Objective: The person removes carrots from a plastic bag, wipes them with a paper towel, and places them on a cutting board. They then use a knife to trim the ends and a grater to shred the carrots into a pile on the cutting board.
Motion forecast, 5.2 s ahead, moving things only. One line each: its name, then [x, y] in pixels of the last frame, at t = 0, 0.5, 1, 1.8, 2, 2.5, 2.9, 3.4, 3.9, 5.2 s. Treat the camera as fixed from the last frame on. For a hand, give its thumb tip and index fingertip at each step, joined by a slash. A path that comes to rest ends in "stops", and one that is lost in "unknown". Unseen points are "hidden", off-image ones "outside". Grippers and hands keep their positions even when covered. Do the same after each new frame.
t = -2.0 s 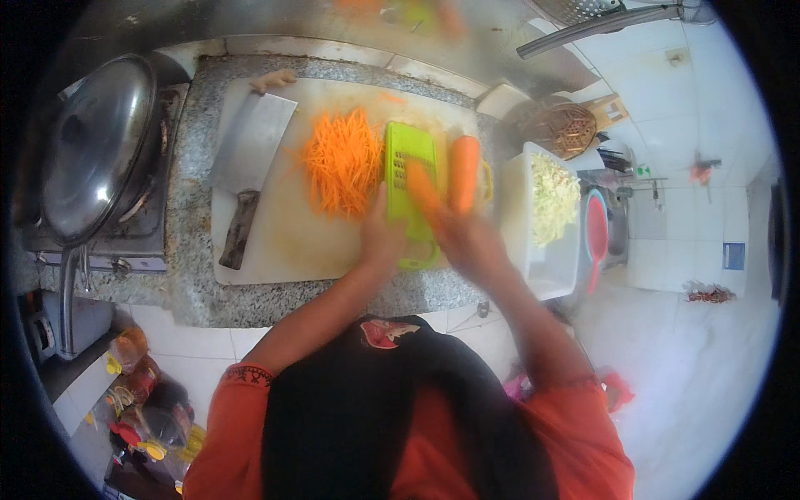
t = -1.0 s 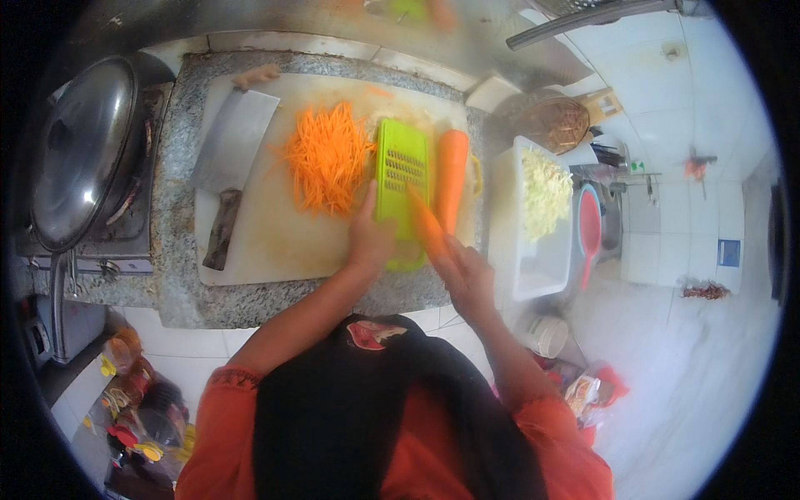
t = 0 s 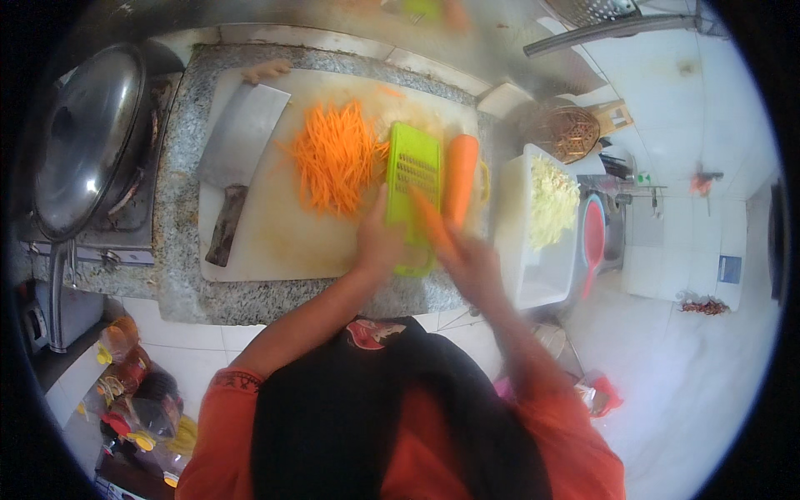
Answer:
green plastic grater: [412, 196] [410, 192] [377, 185] [393, 204] [410, 214] [416, 217] [419, 213] [420, 205] [423, 206] [418, 185]
partly grated carrot: [432, 224] [461, 133] [484, 195] [425, 219] [436, 162] [439, 178] [441, 154] [439, 148] [439, 151] [491, 200]
left hand: [401, 225]/[384, 187] [401, 231]/[386, 184] [360, 228]/[346, 179] [381, 241]/[365, 198] [394, 244]/[377, 203] [400, 245]/[384, 205] [404, 237]/[386, 197] [404, 232]/[389, 195] [408, 233]/[390, 195] [391, 229]/[384, 179]
right hand: [434, 232]/[441, 206] [466, 145]/[466, 138] [483, 205]/[479, 201] [436, 233]/[442, 212] [444, 182]/[448, 166] [442, 199]/[447, 178] [442, 172]/[449, 157] [437, 167]/[444, 154] [438, 163]/[443, 154] [492, 200]/[487, 191]

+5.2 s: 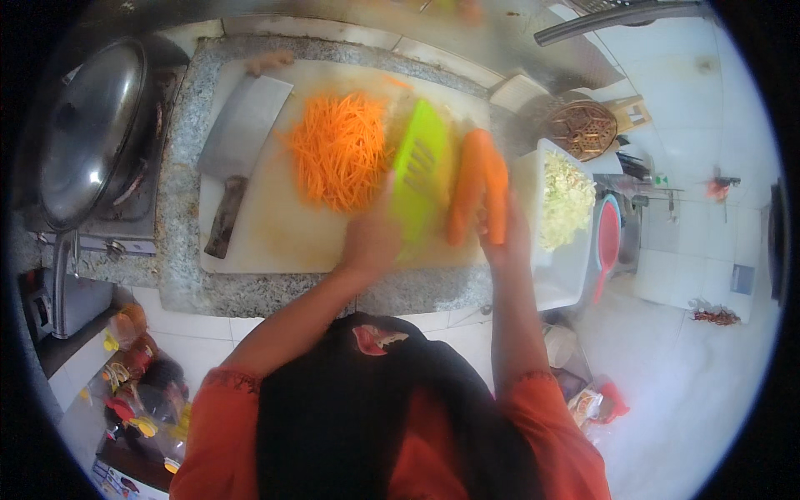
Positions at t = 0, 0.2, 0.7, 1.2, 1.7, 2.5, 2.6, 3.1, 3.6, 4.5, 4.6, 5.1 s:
green plastic grater: [419, 179] [352, 166] [408, 194] [409, 200] [419, 207] [425, 207] [417, 195] [425, 188] [370, 175] [406, 190] [412, 198] [400, 166]
partly grated carrot: [496, 194] [484, 191] [440, 218] [430, 181] [434, 173] [432, 211] [425, 158] [477, 150] [471, 182] [415, 225] [422, 202] [412, 140]
left hand: [391, 224]/[384, 172] [345, 218]/[324, 166] [388, 232]/[374, 188] [395, 231]/[379, 190] [404, 237]/[389, 196] [408, 233]/[392, 192] [406, 231]/[389, 191] [401, 232]/[393, 183] [349, 239]/[335, 185] [388, 227]/[373, 186] [390, 227]/[375, 186] [396, 204]/[376, 164]
right hand: [497, 194]/[493, 184] [498, 204]/[489, 194] [444, 238]/[453, 220] [439, 197]/[444, 180] [440, 180]/[440, 170] [433, 216]/[435, 198] [429, 169]/[431, 155] [478, 148]/[477, 138] [464, 194]/[471, 182] [416, 223]/[416, 205] [417, 207]/[420, 194] [418, 146]/[423, 138]

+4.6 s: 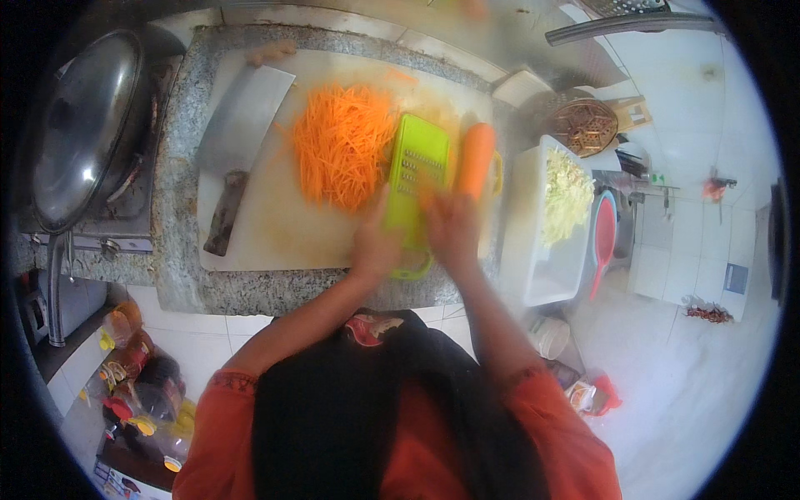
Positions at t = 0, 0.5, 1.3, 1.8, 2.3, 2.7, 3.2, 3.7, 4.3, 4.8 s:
green plastic grater: [416, 192] [405, 161] [419, 187] [426, 193] [425, 199] [431, 183] [395, 169] [411, 195] [417, 190] [420, 197]
partly grated carrot: [428, 197] [418, 134] [428, 138] [436, 151] [436, 159] [471, 150] [471, 181] [423, 170] [428, 137] [438, 117]
left hand: [394, 221]/[379, 180] [401, 199]/[381, 158] [405, 223]/[388, 183] [411, 229]/[394, 188] [412, 237]/[396, 194] [406, 235]/[401, 184] [371, 231]/[357, 176] [389, 227]/[375, 183] [400, 224]/[384, 185] [402, 229]/[389, 188]
right hand: [423, 202]/[426, 189] [424, 141]/[428, 132] [427, 143]/[434, 146] [433, 152]/[438, 154] [432, 159]/[437, 159] [468, 152]/[470, 142] [465, 187]/[468, 175] [416, 182]/[422, 184] [427, 139]/[429, 146] [435, 119]/[440, 123]

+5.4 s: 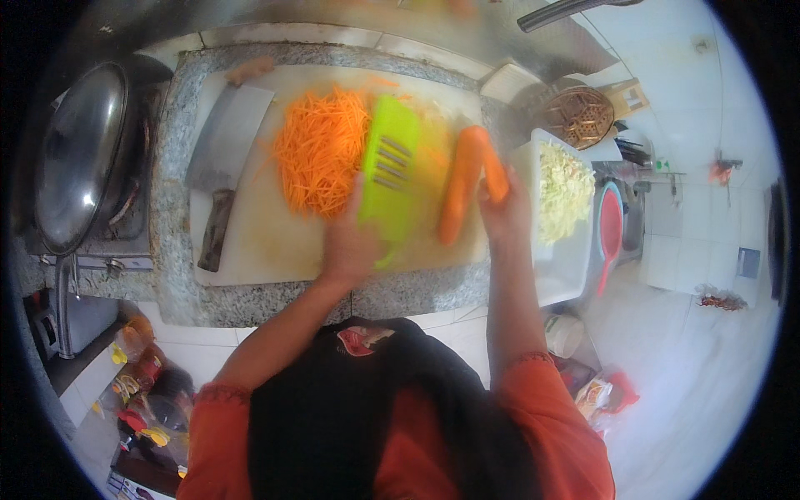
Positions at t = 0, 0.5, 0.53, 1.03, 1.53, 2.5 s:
green plastic grater: [389, 179] [406, 187] stops
partly grated carrot: [492, 171] [466, 180] [466, 180] [407, 193] [407, 225] [427, 143]
left hand: [371, 226]/[357, 178] [383, 226]/[373, 179] [385, 227]/[374, 179] [380, 227]/[364, 185] [383, 232]/[367, 192] [392, 220]/[375, 181]
right hand: [485, 172]/[488, 160] [470, 186]/[474, 172] [470, 186]/[473, 173] [405, 219]/[415, 204] [409, 228]/[415, 222] [416, 147]/[429, 140]

